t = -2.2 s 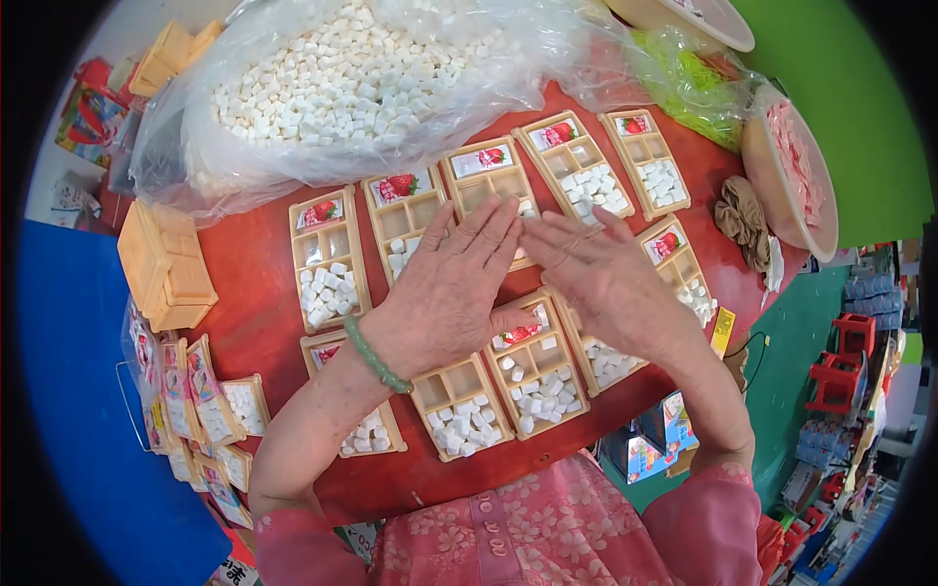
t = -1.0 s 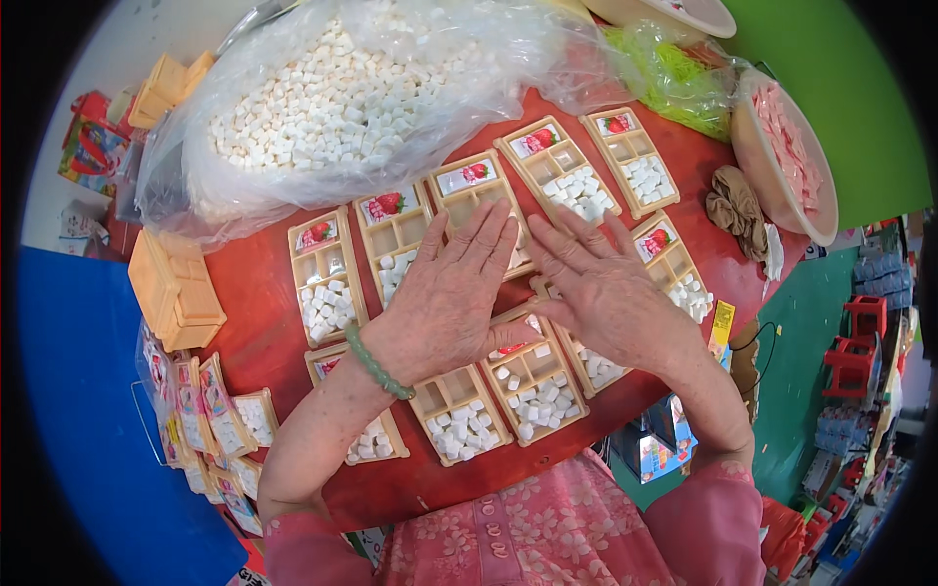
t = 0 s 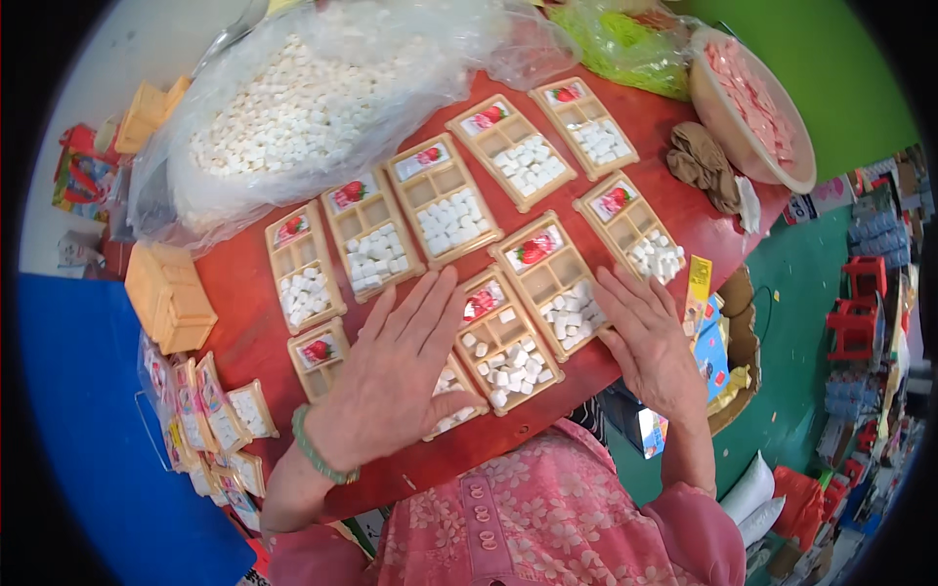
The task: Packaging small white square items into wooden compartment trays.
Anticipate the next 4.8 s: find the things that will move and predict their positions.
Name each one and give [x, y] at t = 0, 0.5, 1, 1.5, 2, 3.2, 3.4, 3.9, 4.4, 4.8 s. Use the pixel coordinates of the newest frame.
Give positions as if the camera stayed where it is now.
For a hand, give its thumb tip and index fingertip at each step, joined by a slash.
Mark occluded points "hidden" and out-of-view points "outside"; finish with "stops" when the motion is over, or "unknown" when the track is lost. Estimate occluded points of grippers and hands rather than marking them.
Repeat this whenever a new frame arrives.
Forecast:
left hand: [475, 401]/[455, 291] [403, 354]/[352, 273] [381, 291]/[370, 257] [382, 285]/[371, 273] [381, 282]/[368, 272] [356, 304]/[359, 286] [362, 307]/[371, 281] [375, 309]/[380, 286] [368, 303]/[370, 272] [369, 305]/[368, 273]
right hand: [607, 333]/[602, 281] [458, 293]/[435, 244] [408, 246]/[397, 236] [412, 242]/[407, 234] [403, 255]/[401, 246] [423, 265]/[402, 258] [414, 260]/[398, 253] [425, 262]/[410, 254] [406, 242]/[398, 231] [398, 251]/[387, 232]

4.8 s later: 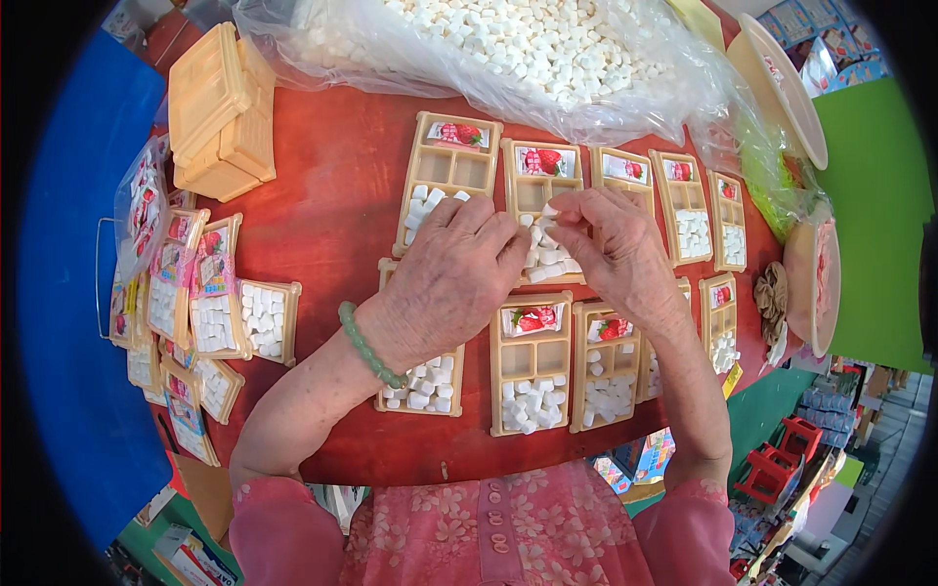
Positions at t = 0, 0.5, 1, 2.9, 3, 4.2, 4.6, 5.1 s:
left hand: [502, 269]/[522, 237] [505, 264]/[524, 231] [504, 263]/[526, 230] [519, 243]/[538, 183] [519, 244]/[536, 187] [507, 273]/[519, 238] [509, 275]/[520, 236] [519, 283]/[527, 239]
right hand: [557, 232]/[559, 207] [564, 217]/[563, 206] [533, 201]/[531, 188] [526, 228]/[514, 219] [531, 228]/[520, 218] [545, 243]/[544, 231] [546, 240]/[544, 230] [565, 249]/[549, 236]

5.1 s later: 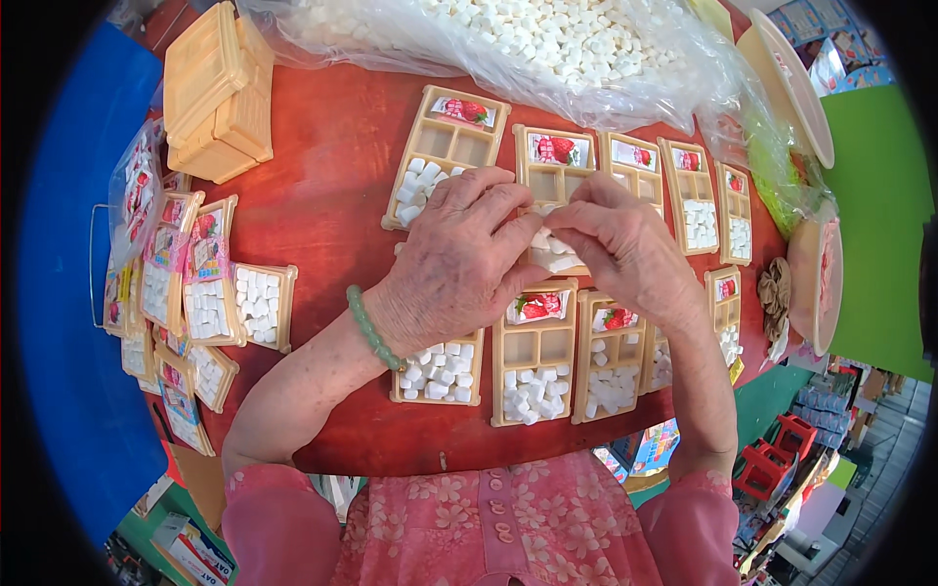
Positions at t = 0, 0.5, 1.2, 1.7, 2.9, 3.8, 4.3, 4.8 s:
left hand: [523, 268]/[533, 223] [519, 264]/[531, 222] [517, 265]/[536, 227] [539, 257]/[547, 236] [529, 216]/[534, 196] [580, 240]/[580, 235] [566, 209]/[566, 210] [557, 184]/[569, 192]
right hand: [571, 234]/[555, 220] [560, 225]/[560, 212] [583, 253]/[585, 239] [604, 248]/[606, 236] [606, 227]/[611, 221] [615, 235]/[621, 231] [595, 235]/[599, 235] [597, 235]/[590, 220]

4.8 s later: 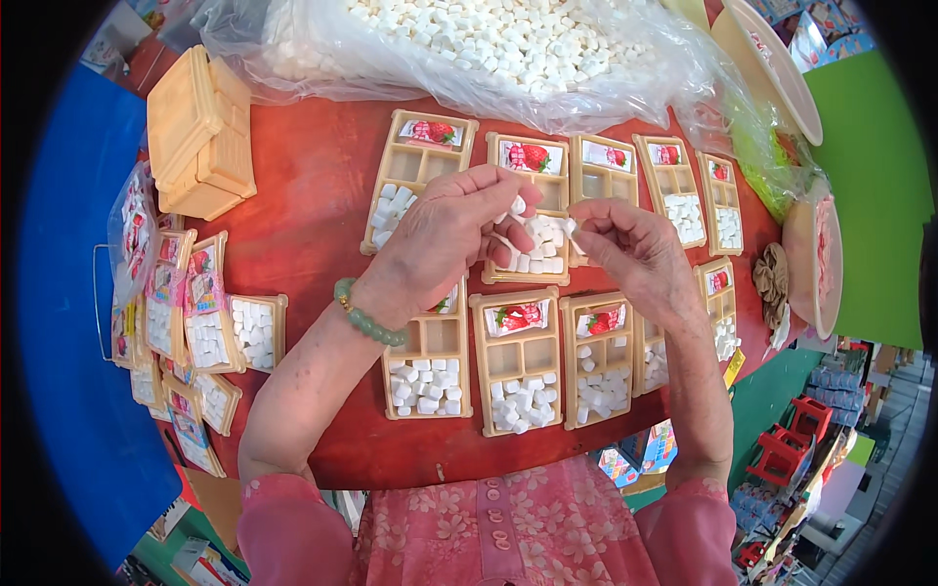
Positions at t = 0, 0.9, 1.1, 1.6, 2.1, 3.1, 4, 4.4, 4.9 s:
left hand: [526, 195]/[540, 201] [534, 239]/[531, 230] [521, 231]/[511, 229] [521, 235]/[512, 234] [522, 237]/[516, 233] [519, 244]/[518, 236] [531, 226]/[524, 222] [524, 226]/[518, 213] [521, 244]/[520, 218]
right hand: [577, 240]/[568, 225] [571, 250]/[563, 234] [559, 254]/[552, 238] [559, 253]/[561, 244] [567, 258]/[555, 241] [558, 252]/[555, 240] [547, 249]/[550, 229] [565, 245]/[563, 233] [566, 253]/[545, 243]

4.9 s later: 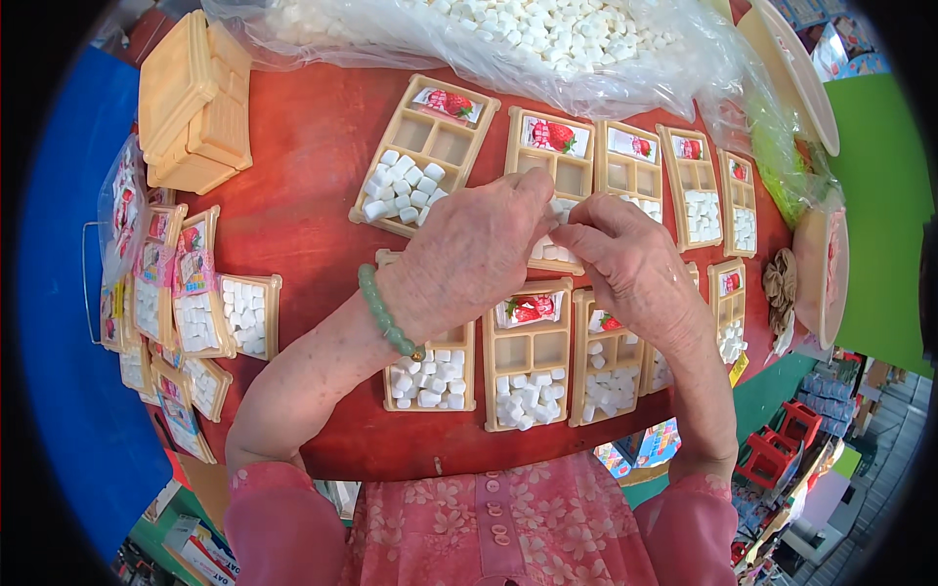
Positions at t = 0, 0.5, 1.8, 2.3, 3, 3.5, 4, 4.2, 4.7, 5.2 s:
small white marshmallow: hidden hidden hidden [545, 199] [543, 169] [550, 212] hidden hidden hidden hidden
left hand: [533, 231]/[535, 204] [537, 226]/[531, 205] [537, 216]/[532, 199] [538, 201]/[531, 194] [535, 163]/[540, 183] [542, 215]/[532, 209] [517, 211]/[518, 199] [519, 213]/[518, 201] [522, 219]/[515, 214] [541, 227]/[543, 218]
right hand: [580, 244]/[560, 232] [581, 237]/[578, 226] [582, 230]/[586, 219] [573, 259]/[573, 247] [577, 172]/[579, 160] [577, 184]/[578, 175] [576, 208]/[574, 203] [570, 209]/[571, 203] [569, 213]/[569, 206] [574, 218]/[566, 208]

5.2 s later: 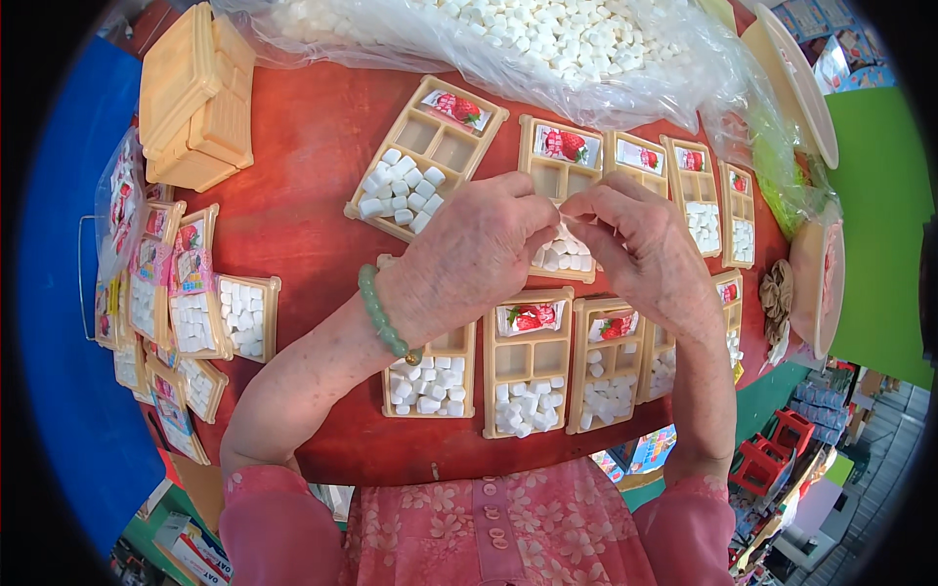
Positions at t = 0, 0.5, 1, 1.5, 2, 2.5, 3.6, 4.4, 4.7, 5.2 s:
left hand: [546, 235]/[550, 226] [553, 238]/[557, 222] [517, 225]/[539, 216] [543, 209]/[537, 221] [551, 206]/[545, 221] [575, 209]/[572, 199] [533, 260]/[527, 251] [523, 258]/[530, 256] [526, 257]/[527, 252] [525, 252]/[509, 246]
right hand: [580, 227]/[573, 216] [576, 237]/[572, 224] [564, 238]/[569, 229] [563, 236]/[570, 226] [570, 239]/[566, 220] [572, 238]/[571, 223] [572, 239]/[568, 229] [568, 236]/[570, 228] [590, 238]/[584, 224] [536, 348]/[545, 234]

